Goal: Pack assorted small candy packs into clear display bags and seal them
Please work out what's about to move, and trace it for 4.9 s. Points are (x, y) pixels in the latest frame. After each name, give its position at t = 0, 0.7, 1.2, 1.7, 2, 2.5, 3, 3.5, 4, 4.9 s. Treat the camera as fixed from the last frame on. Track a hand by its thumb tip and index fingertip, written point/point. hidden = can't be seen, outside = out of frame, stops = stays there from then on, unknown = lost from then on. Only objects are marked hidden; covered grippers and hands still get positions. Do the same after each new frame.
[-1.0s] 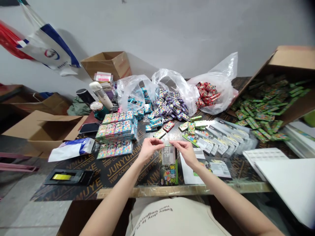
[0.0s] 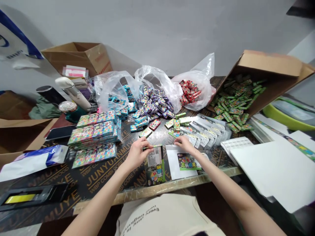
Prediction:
right hand: (175, 143)/(175, 144) (173, 147)/(171, 147) (172, 148)/(171, 148) (171, 148)/(172, 148) (169, 148)/(171, 148) (171, 148)/(172, 150) (174, 146)/(171, 147) (171, 147)/(170, 148) (173, 151)/(169, 150) (180, 146)/(178, 145)

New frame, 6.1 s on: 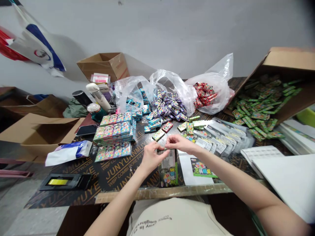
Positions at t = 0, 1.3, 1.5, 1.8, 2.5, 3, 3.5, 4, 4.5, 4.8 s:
clear display bag with printed card: (168, 168) (161, 155) (167, 159) (169, 165) (171, 169) (173, 172) (172, 172) (131, 150) (112, 151) (114, 150)
clear display bag with printed card: (199, 142) (199, 142) (199, 142) (199, 142) (199, 142) (199, 142) (199, 142) (199, 142) (201, 143) (202, 130)
left hand: (167, 150)/(164, 152) (163, 148)/(161, 134) (163, 151)/(163, 143) (167, 154)/(169, 146) (171, 156)/(173, 153) (170, 159)/(170, 159) (172, 158)/(170, 160) (132, 159)/(133, 149) (127, 156)/(128, 150) (147, 153)/(143, 143)
right hand: (165, 147)/(169, 147) (198, 149)/(196, 150) (198, 146)/(196, 146) (177, 145)/(178, 135) (178, 153)/(176, 145) (173, 149)/(177, 149) (170, 156)/(173, 154) (193, 139)/(197, 131) (199, 136)/(204, 136) (209, 128)/(209, 125)

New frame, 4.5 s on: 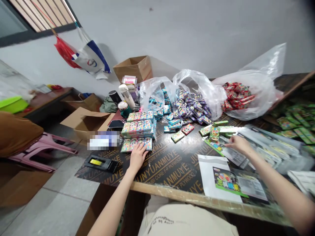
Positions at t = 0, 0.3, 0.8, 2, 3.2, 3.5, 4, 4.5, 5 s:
clear display bag with printed card: (228, 151) (235, 137) (189, 166) (190, 172) (195, 173) (196, 174) (198, 175) (200, 174) (170, 156)
left hand: (148, 151)/(149, 146) (168, 152)/(165, 141) (189, 162)/(196, 155) (188, 159)/(189, 159) (187, 154)/(189, 153) (193, 163)/(194, 162) (195, 167)/(196, 169) (193, 170)/(195, 172) (153, 150)/(151, 148)
right hand: (226, 144)/(233, 144) (243, 137)/(244, 132) (193, 156)/(203, 141) (189, 153)/(188, 152) (197, 154)/(197, 149) (202, 162)/(197, 157) (202, 163)/(198, 162) (213, 172)/(203, 166) (184, 157)/(180, 153)

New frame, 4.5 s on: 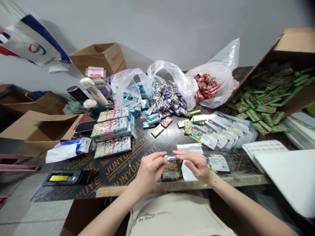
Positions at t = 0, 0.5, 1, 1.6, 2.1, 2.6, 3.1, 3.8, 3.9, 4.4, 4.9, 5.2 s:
clear display bag with printed card: (171, 168) (146, 155) (147, 163) (147, 156) (147, 157) (148, 161) (147, 156) (149, 161) stops
blue candy pack: hidden hidden (151, 118) (170, 143) (169, 150) (167, 154) (159, 150) hidden hidden hidden hidden hidden
purple candy pack: hidden hidden hidden hidden hidden hidden hidden (160, 117) (160, 117) (164, 139) (166, 147) (172, 145)
left hand: (168, 164)/(169, 166) (128, 151)/(126, 150) (136, 163)/(134, 156) (158, 161)/(153, 138) (156, 164)/(151, 139) (158, 170)/(155, 142) (158, 162)/(150, 138) (158, 166)/(157, 144) (159, 167)/(157, 145) (161, 144)/(161, 147) (164, 148)/(165, 154) (161, 165)/(159, 146)
right hand: (185, 163)/(176, 159) (162, 152)/(158, 148) (150, 124)/(157, 112) (175, 152)/(170, 135) (175, 159)/(167, 142) (175, 163)/(161, 143) (165, 160)/(161, 141) (159, 118)/(163, 113) (159, 117)/(162, 113) (166, 131)/(165, 140) (166, 157)/(165, 136) (172, 154)/(172, 136)

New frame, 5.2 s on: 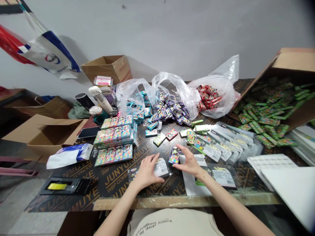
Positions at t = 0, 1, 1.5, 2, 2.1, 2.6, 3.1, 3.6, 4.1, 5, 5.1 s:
clear display bag with printed card: (149, 171) (152, 168) (149, 165) (152, 165) (150, 163) (151, 171) (147, 174) (147, 174) (148, 172) (149, 168) (149, 168)
purple candy pack: (175, 155) (170, 160) (166, 156) (169, 157) (166, 153) (168, 167) hidden hidden hidden hidden hidden
red candy pack: (172, 134) (172, 134) (172, 134) (172, 134) (172, 134) (170, 136) (164, 159) (168, 164) (172, 159) (170, 153) (170, 153)
left hand: (163, 177)/(161, 156) (160, 176)/(153, 149) (158, 172)/(150, 148) (161, 172)/(156, 148) (160, 169)/(153, 146) (159, 181)/(160, 157) (164, 157)/(163, 162) (169, 167)/(168, 159) (163, 175)/(158, 154) (154, 174)/(148, 152) (155, 175)/(150, 154)
right hand: (175, 165)/(175, 146) (171, 175)/(169, 153) (171, 162)/(173, 145) (171, 156)/(172, 145) (172, 156)/(172, 145) (169, 140)/(169, 132) (171, 165)/(169, 147) (166, 173)/(160, 154) (174, 168)/(171, 150) (167, 159)/(163, 161) (164, 164)/(162, 168)

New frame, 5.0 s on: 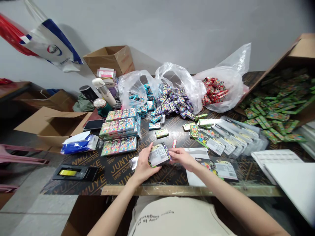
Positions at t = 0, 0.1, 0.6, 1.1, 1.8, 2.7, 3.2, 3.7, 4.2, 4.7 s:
clear display bag with printed card: (153, 159) (153, 159) (146, 158) (133, 163) (144, 162) (148, 167) (145, 161) (147, 165) (147, 165) (150, 166)
red candy pack: (174, 144) (174, 144) (173, 148) (162, 150) (166, 155) (169, 162) hidden hidden hidden hidden
green candy pack: (162, 133) (162, 133) (162, 133) (162, 133) (162, 133) (162, 133) (162, 133) (157, 141) (168, 147) (173, 156)
left hand: (158, 165)/(152, 143) (159, 165)/(154, 145) (154, 162)/(147, 141) (142, 166)/(137, 146) (152, 169)/(148, 143) (153, 179)/(152, 149) (153, 170)/(145, 144) (156, 153)/(152, 145) (170, 151)/(168, 151) (158, 173)/(158, 148)
right hand: (171, 151)/(166, 153) (167, 156)/(165, 159) (173, 156)/(174, 137) (163, 160)/(160, 140) (170, 166)/(163, 147) (176, 173)/(162, 149) (166, 160)/(163, 143) (163, 144)/(159, 130) (168, 155)/(170, 135) (172, 168)/(169, 148)

